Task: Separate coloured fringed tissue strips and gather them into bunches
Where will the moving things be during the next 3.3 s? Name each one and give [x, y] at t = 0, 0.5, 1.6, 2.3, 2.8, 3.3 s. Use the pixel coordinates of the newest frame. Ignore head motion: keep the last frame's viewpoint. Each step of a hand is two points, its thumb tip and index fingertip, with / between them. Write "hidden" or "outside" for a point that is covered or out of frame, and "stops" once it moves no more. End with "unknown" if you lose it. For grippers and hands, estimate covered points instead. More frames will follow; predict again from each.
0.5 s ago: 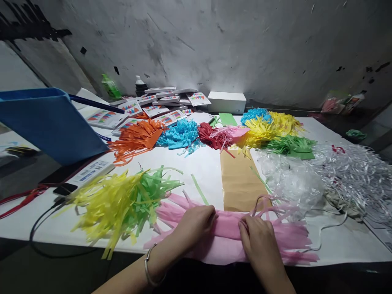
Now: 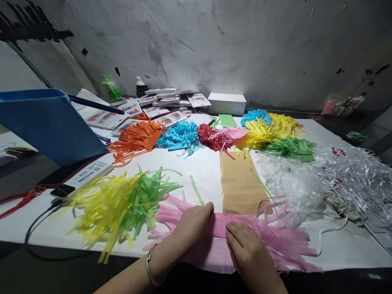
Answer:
pink fringed tissue sheet: [220, 225] [222, 232] [221, 229] [226, 232] [218, 229] [221, 234]
left hand: [209, 215]/[210, 218] [215, 236]/[216, 241] [219, 230]/[220, 233] [209, 233]/[211, 238] [208, 224]/[209, 227] [212, 231]/[215, 237]
right hand: [233, 238]/[223, 231] [238, 244]/[226, 236] [229, 233]/[221, 235] [246, 235]/[241, 237] [230, 235]/[226, 240] [230, 236]/[226, 243]

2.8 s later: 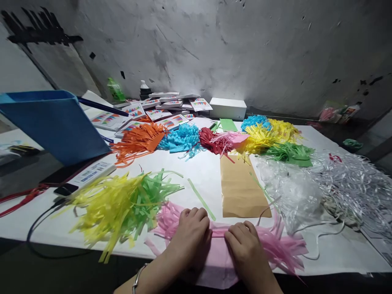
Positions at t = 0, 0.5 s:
left hand: [208, 227]/[209, 230] [213, 233]/[215, 239]

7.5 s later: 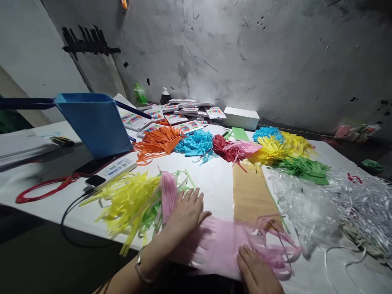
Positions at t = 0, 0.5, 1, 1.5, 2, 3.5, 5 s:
pink fringed tissue sheet: [219, 246] [231, 243] [226, 235] [227, 241] [228, 241] [229, 261] [227, 256]
left hand: [212, 221]/[211, 201] [214, 242]/[219, 247] [215, 225]/[215, 232] [224, 243]/[222, 251] [214, 230]/[211, 235] [218, 258]/[218, 262] [216, 249]/[217, 260]
right hand: [250, 268]/[235, 257] [245, 252]/[240, 255] [242, 247]/[232, 234] [239, 252]/[228, 248] [248, 238]/[243, 241] [241, 267]/[236, 265] [242, 260]/[232, 256]

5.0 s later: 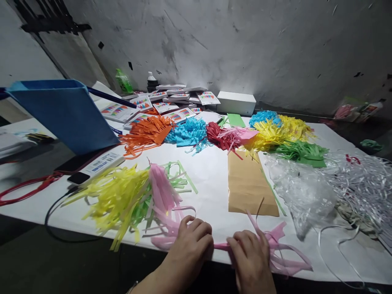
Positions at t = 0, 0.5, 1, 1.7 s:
pink fringed tissue sheet: [220, 246] [221, 250] [222, 248] [221, 269]
left hand: [209, 239]/[211, 248] [214, 243]/[212, 255] [210, 241]/[213, 248] [212, 265]/[217, 275]
right hand: [236, 248]/[226, 244] [234, 255]/[224, 255] [237, 245]/[232, 252] [235, 273]/[224, 267]

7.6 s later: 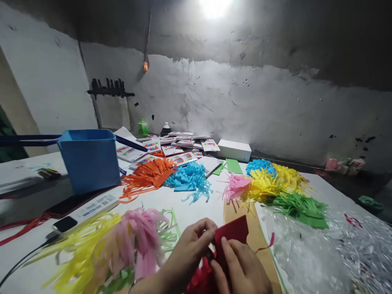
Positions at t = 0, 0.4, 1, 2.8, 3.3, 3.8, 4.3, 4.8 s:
stack of red fringed tissue: [222, 249] [234, 286] outside [196, 177] [221, 180] [223, 183] stops
left hand: [220, 227]/[214, 240] [215, 290]/[212, 291] [216, 288]/[219, 292] [191, 156]/[192, 156] [236, 192]/[233, 189] outside/[256, 274] outside outside
right hand: [221, 260]/[219, 248] [218, 293]/outside outside unknown

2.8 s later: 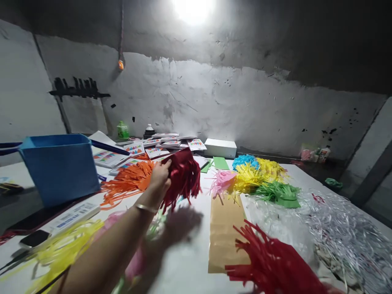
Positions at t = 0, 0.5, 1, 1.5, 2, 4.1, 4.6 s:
stack of red fringed tissue: [182, 176] [207, 177] [210, 180] stops
red fringed tissue sheet: hidden hidden [240, 291] outside [245, 291] [205, 291] outside
left hand: [174, 155]/[176, 155] [219, 185]/[217, 183] [230, 268]/[233, 248] outside [192, 279]/[196, 275] [196, 286]/outside [135, 261]/[146, 244]

